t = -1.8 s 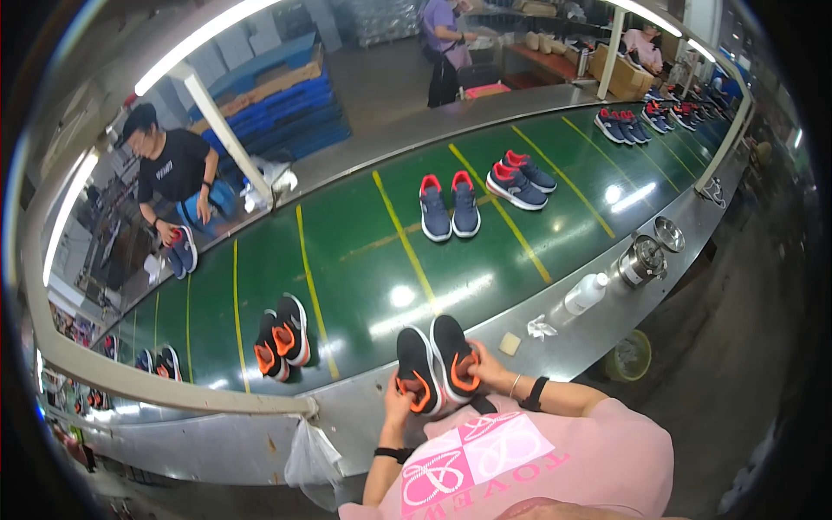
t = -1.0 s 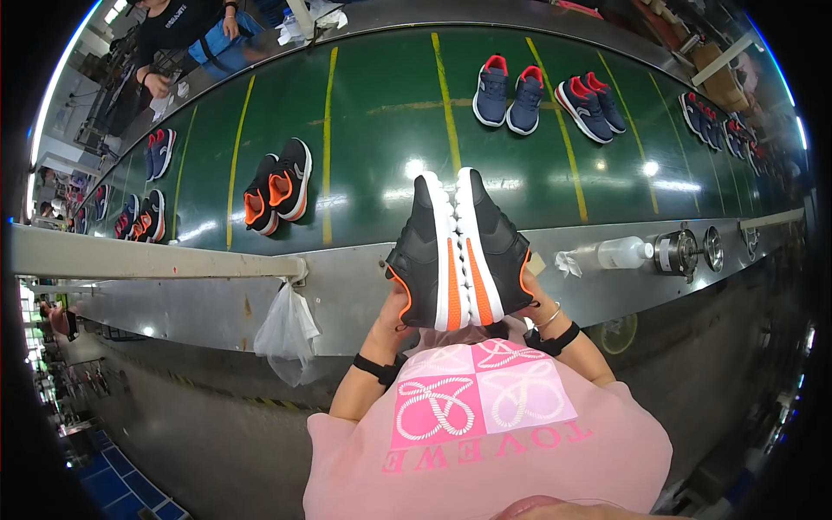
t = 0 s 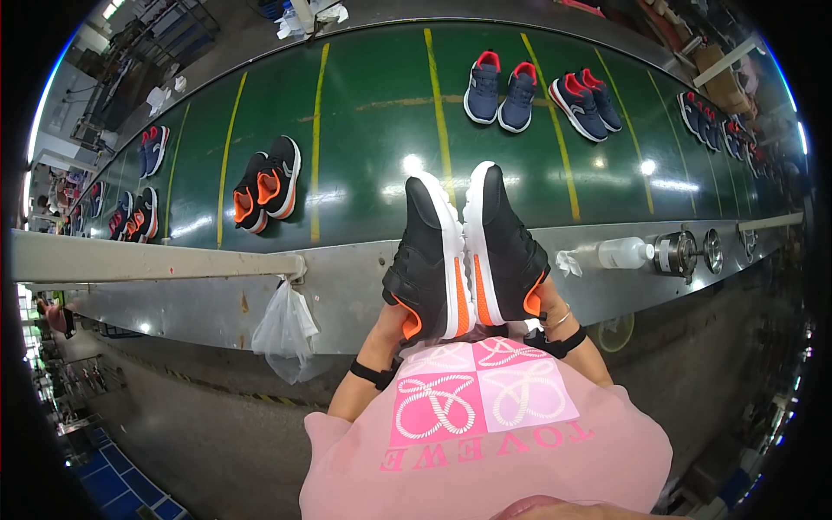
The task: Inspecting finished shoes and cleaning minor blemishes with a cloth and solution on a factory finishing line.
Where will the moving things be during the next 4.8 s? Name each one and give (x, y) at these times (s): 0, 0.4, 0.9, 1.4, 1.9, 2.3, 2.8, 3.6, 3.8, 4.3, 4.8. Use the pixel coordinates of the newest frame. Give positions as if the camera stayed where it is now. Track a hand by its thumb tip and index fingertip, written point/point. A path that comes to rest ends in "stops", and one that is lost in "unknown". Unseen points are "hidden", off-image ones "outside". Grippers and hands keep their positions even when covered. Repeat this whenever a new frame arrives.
black and orange sneaker: (426, 260) (426, 258) (427, 255) (436, 252) (437, 248) (448, 264) (448, 266) (447, 265) (446, 265) (446, 258) (446, 258)
black and orange sneaker: (503, 247) (506, 245) (507, 245) (513, 245) (491, 241) (488, 255) (495, 254) stops
small white cloth: (568, 264) (568, 264) (568, 264) (568, 264) (568, 264) (568, 264) (568, 264) (568, 264) (568, 264) (568, 264) (582, 252)
left hand: (412, 290)/(426, 270) (406, 282)/(399, 251) (420, 289)/(396, 256) (425, 286)/(406, 255) (432, 285)/(421, 249) (435, 272)/(420, 255) (413, 265)/(423, 263) (410, 265)/(423, 264) (409, 264)/(422, 264) (415, 265)/(419, 262) (501, 266)/(485, 227)
right hand: (528, 267)/(504, 254) (531, 260)/(525, 223) (520, 276)/(532, 243) (529, 276)/(534, 249) (499, 278)/(501, 245) (492, 277)/(501, 246) (514, 261)/(518, 240) (518, 253)/(514, 241) (518, 253)/(513, 242) (536, 259)/(530, 249) (574, 261)/(574, 249)

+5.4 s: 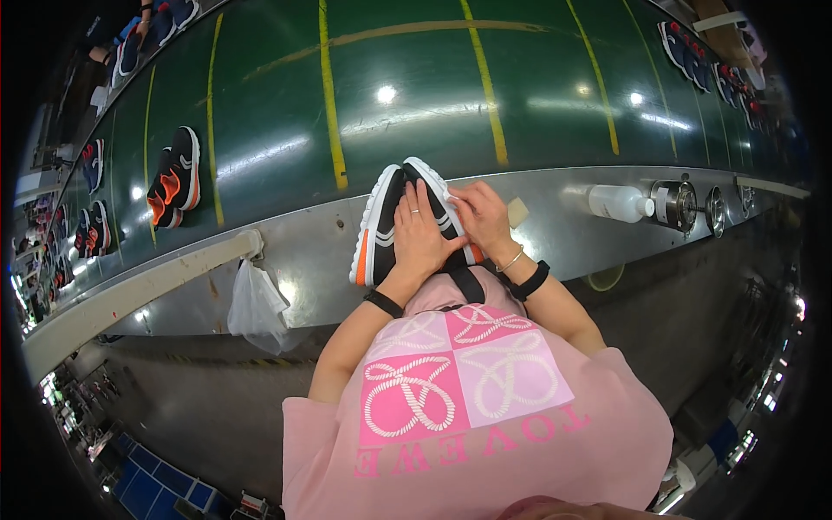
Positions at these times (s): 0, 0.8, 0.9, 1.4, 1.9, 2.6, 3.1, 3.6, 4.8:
small white cloth: (449, 194) (449, 193) (450, 194) (434, 177) (471, 211) (657, 210) (648, 202) (650, 203) (617, 224)
white plastic bottle: (619, 203) (619, 203) (619, 203) (619, 203) (619, 203) (617, 202) (613, 199) (615, 200) (633, 191)
left hand: (467, 238)/(419, 182) (468, 242)/(418, 184) (469, 241)/(418, 183) (472, 239)/(420, 182) (472, 238)/(418, 180) (459, 234)/(411, 178) (455, 233)/(409, 178) (451, 231)/(406, 176) (459, 226)/(411, 174)
right hand: (455, 199)/(452, 191) (454, 202)/(452, 198) (452, 198)/(450, 194) (441, 187)/(444, 183) (483, 216)/(481, 208) (654, 213)/(658, 207) (641, 202)/(644, 199) (641, 202)/(649, 199) (632, 213)/(625, 204)

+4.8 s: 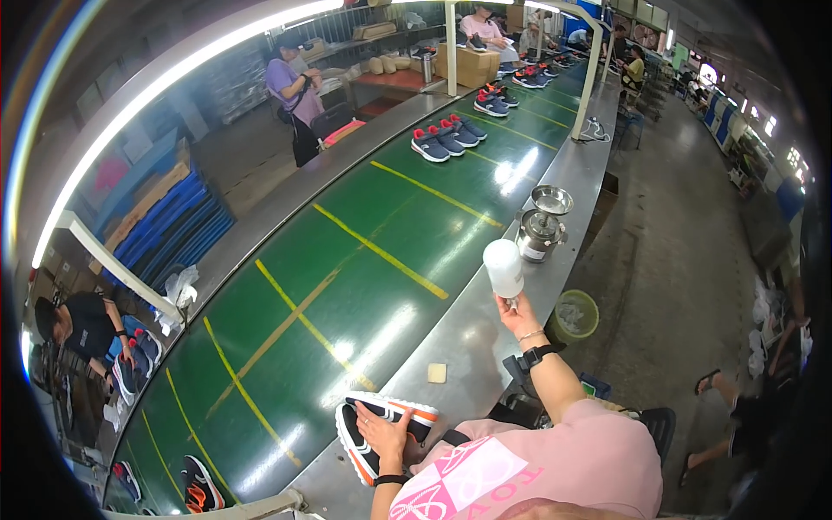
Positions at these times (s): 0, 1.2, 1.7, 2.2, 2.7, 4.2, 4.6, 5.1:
small white cloth: (511, 303) (493, 281) (382, 397) (369, 398) (379, 399) (354, 397) stops
white plastic bottle: (504, 269) (485, 303) stops
right hand: (515, 283)/(507, 283) (495, 282)/(492, 274) (390, 393)/(385, 390) (378, 397)/(373, 395) (383, 397)/(379, 395) (366, 395)/(363, 394) stops

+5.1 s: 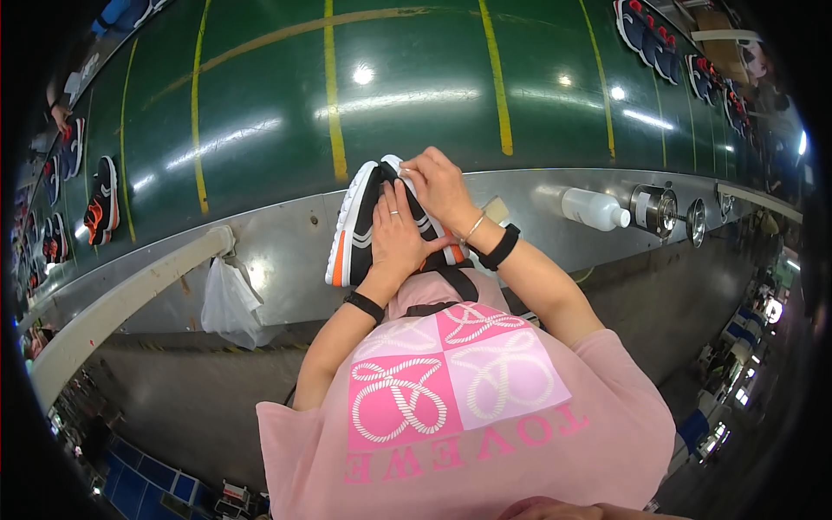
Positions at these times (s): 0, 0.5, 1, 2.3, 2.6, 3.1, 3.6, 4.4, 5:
black and orange sneaker: (355, 225) (355, 225) (355, 225) (359, 214) (366, 222) (377, 222) stops
black and orange sneaker: (419, 211) (417, 210) (417, 210) (417, 201) (450, 200) (454, 199) (458, 201) stops
small white cloth: (404, 169) (409, 174) (415, 182) (534, 206) stops
left hand: (448, 239)/(396, 182) (448, 241)/(396, 183) (446, 239)/(396, 183) (362, 256)/(345, 207) (353, 262)/(356, 221) (369, 257)/(384, 239) (376, 261)/(389, 241) (376, 262)/(388, 240) (360, 253)/(376, 229)
right hand: (414, 173)/(412, 170) (420, 182)/(419, 179) (422, 183)/(421, 180) (429, 240)/(431, 190) (470, 225)/(451, 208) (465, 224)/(445, 211) (463, 231)/(445, 212) unknown

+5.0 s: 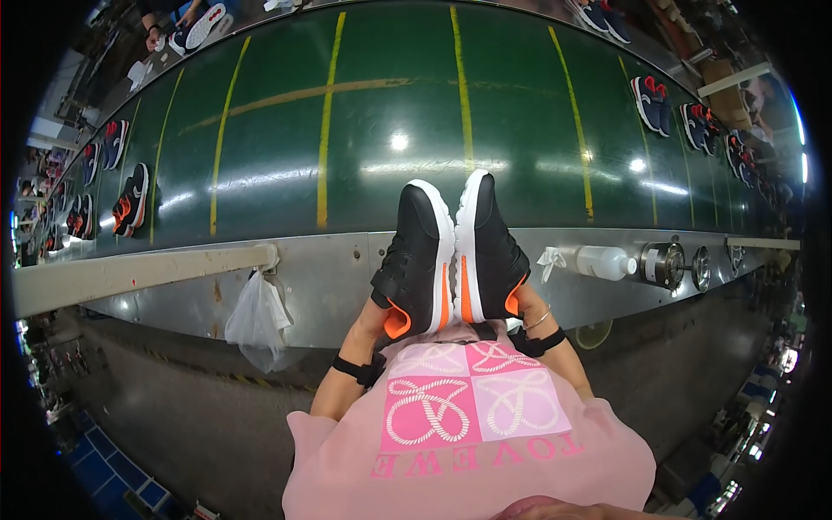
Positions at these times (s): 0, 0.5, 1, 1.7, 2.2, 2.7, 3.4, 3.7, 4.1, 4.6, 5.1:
black and orange sneaker: (417, 260) (414, 255) (407, 256) (403, 252) (422, 267) (418, 258) (415, 251) (407, 245) (407, 235) (409, 228) (296, 135)
black and orange sneaker: (489, 247) (486, 243) (488, 248) (485, 247) (471, 266) (468, 257) (464, 249) (451, 241) (455, 242) (454, 241) (340, 137)
left hand: (397, 284)/(413, 267) (399, 299)/(407, 268) (401, 284)/(383, 237) (391, 280)/(374, 242) (404, 265)/(403, 243) (388, 251)/(395, 238) (385, 250)/(390, 232) (385, 249)/(389, 241) (431, 278)/(424, 243) (431, 265)/(430, 227) (315, 160)/(305, 133)
right hand: (501, 266)/(482, 257) (496, 280)/(485, 255) (496, 267)/(507, 230) (491, 276)/(510, 236) (500, 255)/(488, 241) (498, 243)/(485, 235) (493, 240)/(483, 227) (466, 266)/(472, 233) (479, 267)/(476, 272) (478, 262)/(474, 270) (467, 262)/(462, 271)

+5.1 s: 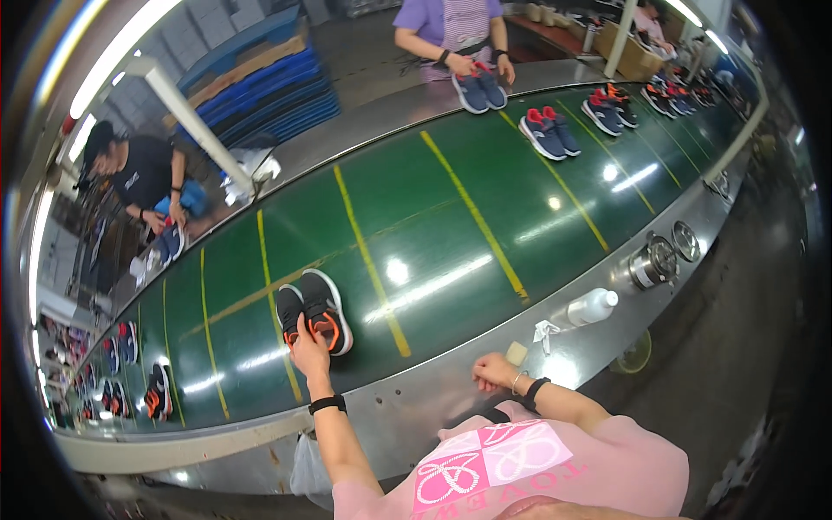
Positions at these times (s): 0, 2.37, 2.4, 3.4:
small white cloth: (545, 334) (545, 334) (545, 334) (507, 296)
navy sneaker with red lining: (541, 136) (469, 219) (466, 224) (446, 363)
navy sneaker with red lining: (560, 133) (487, 190) (483, 192) (471, 392)
left hand: (314, 337)/(298, 318) (434, 395)/(399, 383) (433, 394)/(398, 382) (435, 405)/(428, 389)
right hand: (474, 370)/(473, 378) (480, 225)/(479, 202) (479, 232)/(475, 209) (503, 311)/(502, 293)

